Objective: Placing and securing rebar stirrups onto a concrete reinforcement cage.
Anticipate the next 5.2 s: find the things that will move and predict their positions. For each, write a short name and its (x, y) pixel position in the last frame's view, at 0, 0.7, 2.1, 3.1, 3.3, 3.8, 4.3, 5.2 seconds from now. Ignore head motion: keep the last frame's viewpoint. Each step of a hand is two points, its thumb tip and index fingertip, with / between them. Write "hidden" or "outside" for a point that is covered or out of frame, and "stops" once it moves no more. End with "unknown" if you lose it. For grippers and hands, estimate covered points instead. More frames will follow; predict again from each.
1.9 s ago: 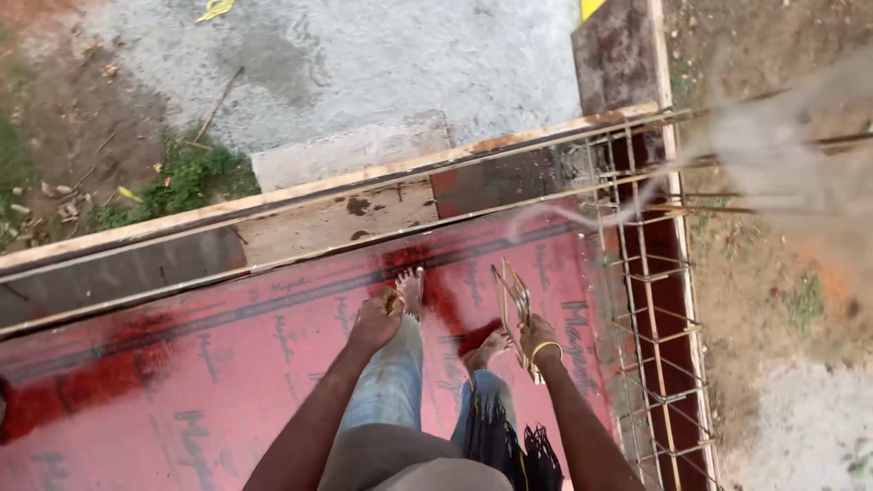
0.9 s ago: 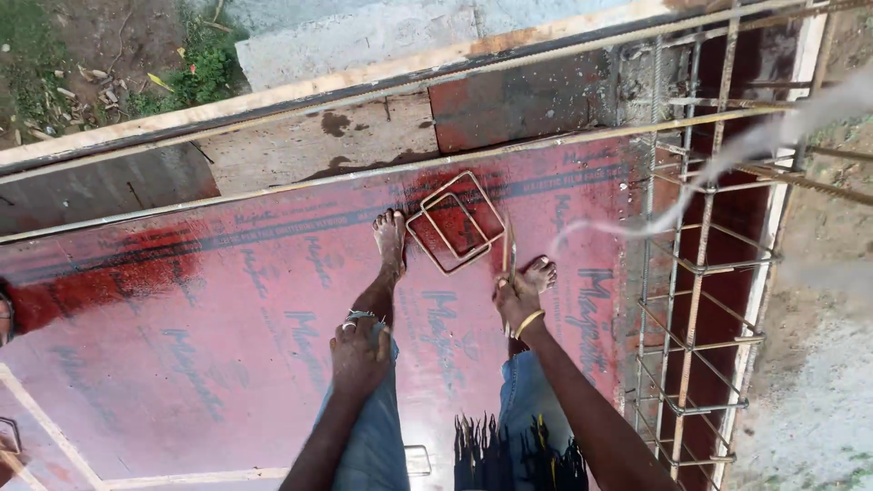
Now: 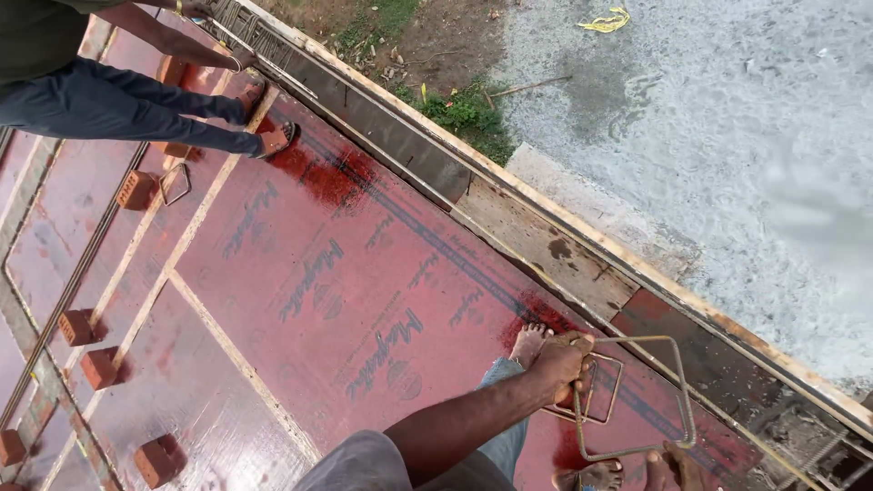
square steel rebar stirrup: (634, 397) outside (634, 348) (573, 337) (596, 314) (624, 304) (643, 298) (633, 318)
left hand: (591, 337)/(593, 347) (644, 490)/(651, 486) (631, 353)/(623, 351) (632, 333)/(626, 327) (659, 314)/(652, 309) (687, 298)/(680, 291) (694, 279)/(671, 279) (669, 301)/(659, 286)
right hand: (653, 448)/(670, 445) outside (683, 376)/(685, 371) (615, 363)/(603, 370) (626, 346)/(624, 350) (665, 339)/(656, 332) (714, 352)/(704, 309) (701, 363)/(683, 324)

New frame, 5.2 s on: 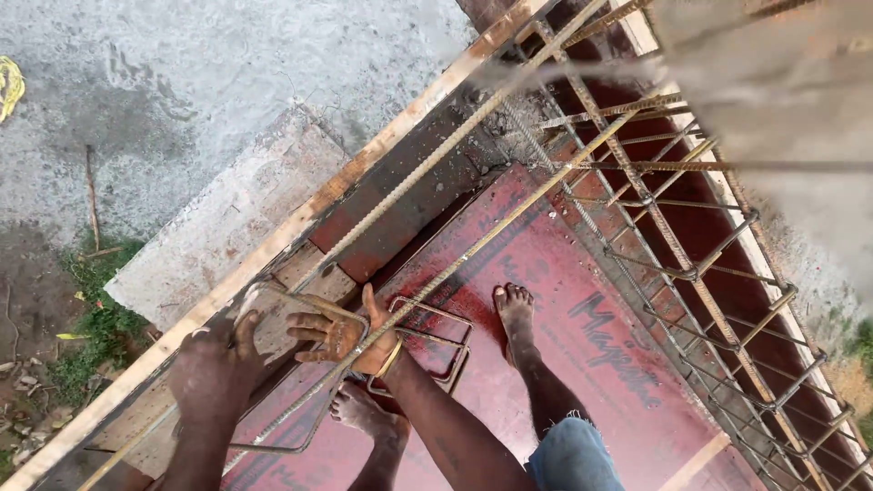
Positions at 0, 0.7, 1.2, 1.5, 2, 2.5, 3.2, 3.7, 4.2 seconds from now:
square steel rebar stirrup: (291, 368) (267, 354) (257, 368) (278, 376) (278, 361) (278, 361) (278, 361) (278, 361) hidden
left hand: (252, 321)/(228, 322) (233, 296)/(224, 315) (202, 325)/(218, 348) (221, 365)/(250, 384) (348, 412)/(300, 394) (320, 486)/(317, 464) outside outside outside
right hand: (373, 283)/(301, 298) (380, 246)/(313, 244) (370, 245)/(299, 252) (380, 289)/(327, 302) (443, 323)/(438, 332) (529, 324)/(521, 333) (597, 316)/(590, 309) unknown

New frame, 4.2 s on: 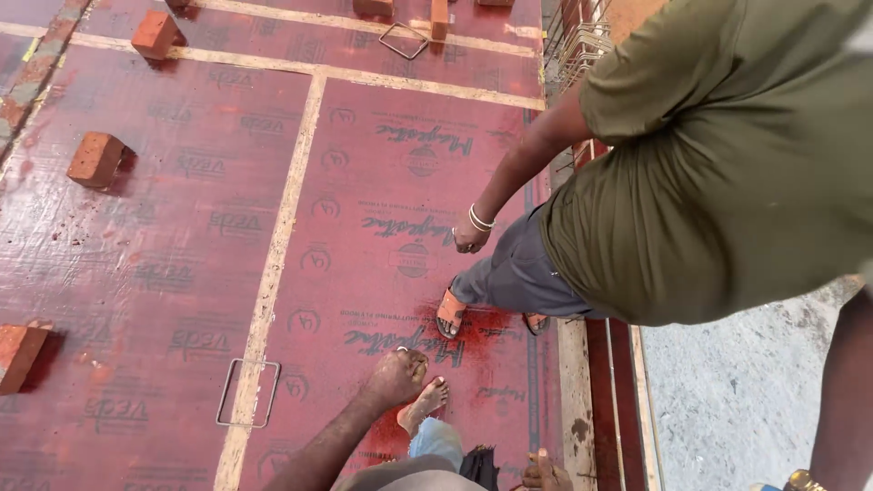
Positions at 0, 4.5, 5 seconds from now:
left hand: (420, 368)/(422, 361) (535, 17)/(534, 25) (521, 91)/(518, 96)

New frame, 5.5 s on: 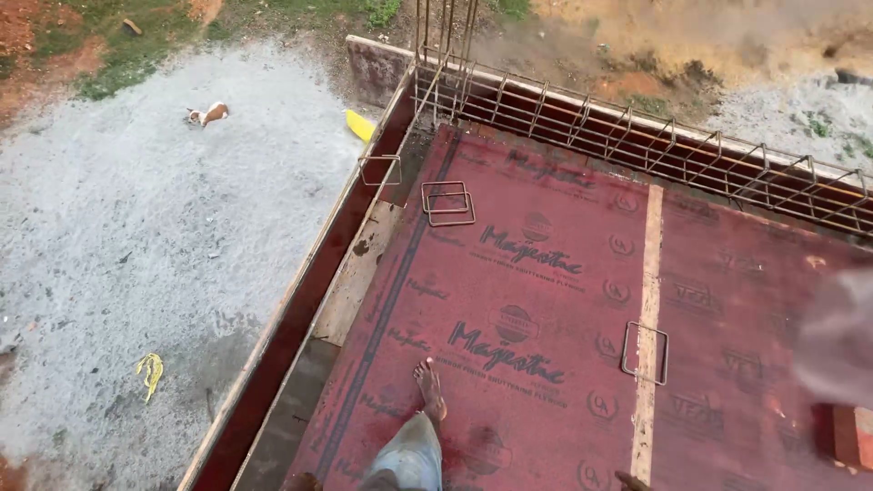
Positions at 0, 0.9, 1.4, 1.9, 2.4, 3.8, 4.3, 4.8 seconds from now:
long ribbed steel rebar rod: (311, 327) (311, 327) (311, 327) (370, 35) (372, 70) (390, 90) (393, 104) (392, 98)
left hand: (337, 450)/(334, 450) (436, 142)/(434, 145) (399, 64)/(397, 71) outside/(401, 4) (403, 21)/(401, 30) (411, 32)/(410, 22) (428, 38)/(429, 36) (425, 42)/(424, 35)
right hand: (627, 477)/(619, 463) (575, 108)/(570, 107) (509, 21)/(506, 22) (482, 30)/(480, 31) (468, 14)/(467, 18) (427, 59)/(425, 60) (435, 44)/(433, 45) (434, 36)/(440, 39)

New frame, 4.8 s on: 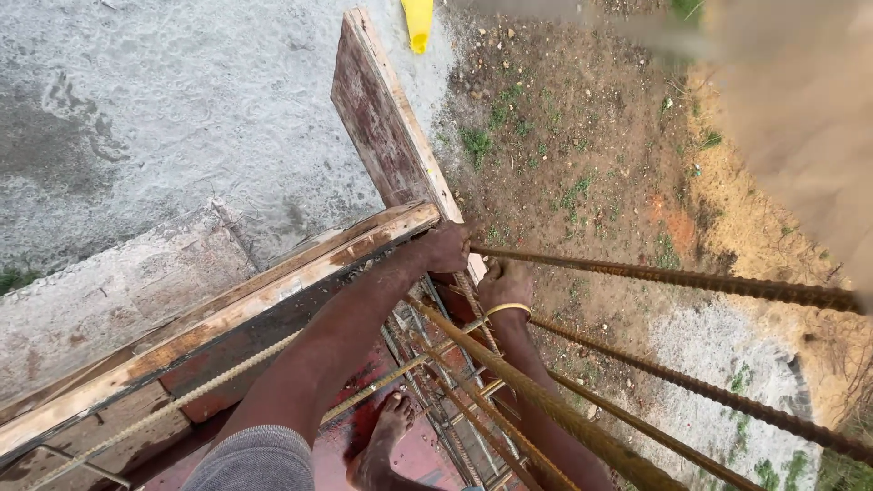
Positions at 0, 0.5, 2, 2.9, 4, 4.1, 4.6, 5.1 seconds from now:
long ribbed steel rebar rod: (218, 382) (205, 392) (173, 408) (190, 401) (153, 416) (146, 419) outside outside
left hand: (463, 256)/(481, 227) (466, 246)/(472, 245) (467, 260)/(463, 259) (448, 285)/(437, 289) (350, 282)/(354, 276) (310, 322)/(315, 316) (238, 469)/(241, 447) outside
right hand: (493, 263)/(500, 276) (484, 290)/(480, 289) (460, 282)/(452, 279) (490, 272)/(474, 287) (466, 248)/(460, 260) (471, 253)/(462, 259) (476, 254)/(467, 260) (541, 447)/(531, 445)

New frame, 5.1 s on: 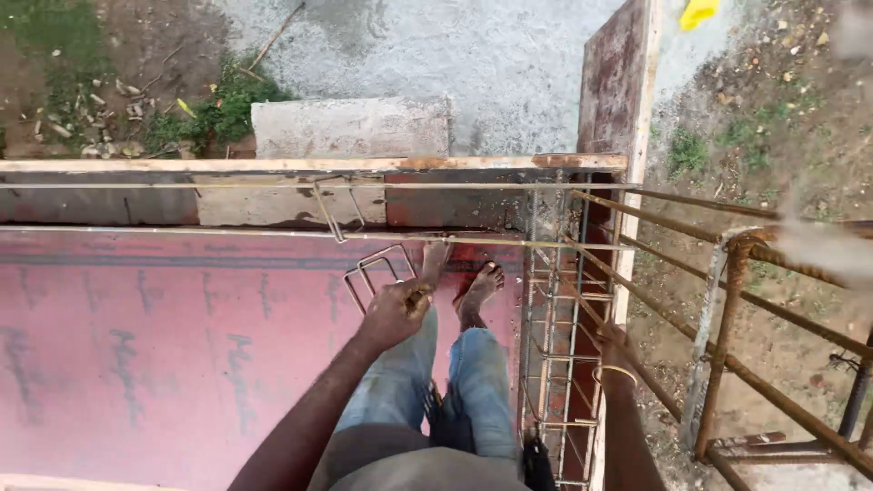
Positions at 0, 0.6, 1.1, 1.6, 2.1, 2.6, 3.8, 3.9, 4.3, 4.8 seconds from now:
square steel rebar stirrup: (387, 271) (387, 271) (382, 276) (391, 283) (393, 288) (383, 293) (329, 293) (343, 285) (375, 275) (372, 283)
left hand: (427, 298)/(427, 284) (316, 356)/(318, 347) (277, 319)/(278, 313) (273, 318)/(272, 312) (296, 317)/(297, 310) (315, 314)/(314, 307) (349, 312)/(358, 295) (351, 309)/(367, 292) (372, 245)/(367, 246) (391, 251)/(382, 252)
right hand: (611, 328)/(604, 327) (461, 318)/(455, 323) (369, 294)/(381, 286) (402, 278)/(411, 257) (414, 269)/(417, 266) (393, 283)/(395, 284) (390, 294)/(401, 276) (391, 269)/(400, 252) (411, 270)/(410, 276) (418, 278)/(420, 288)

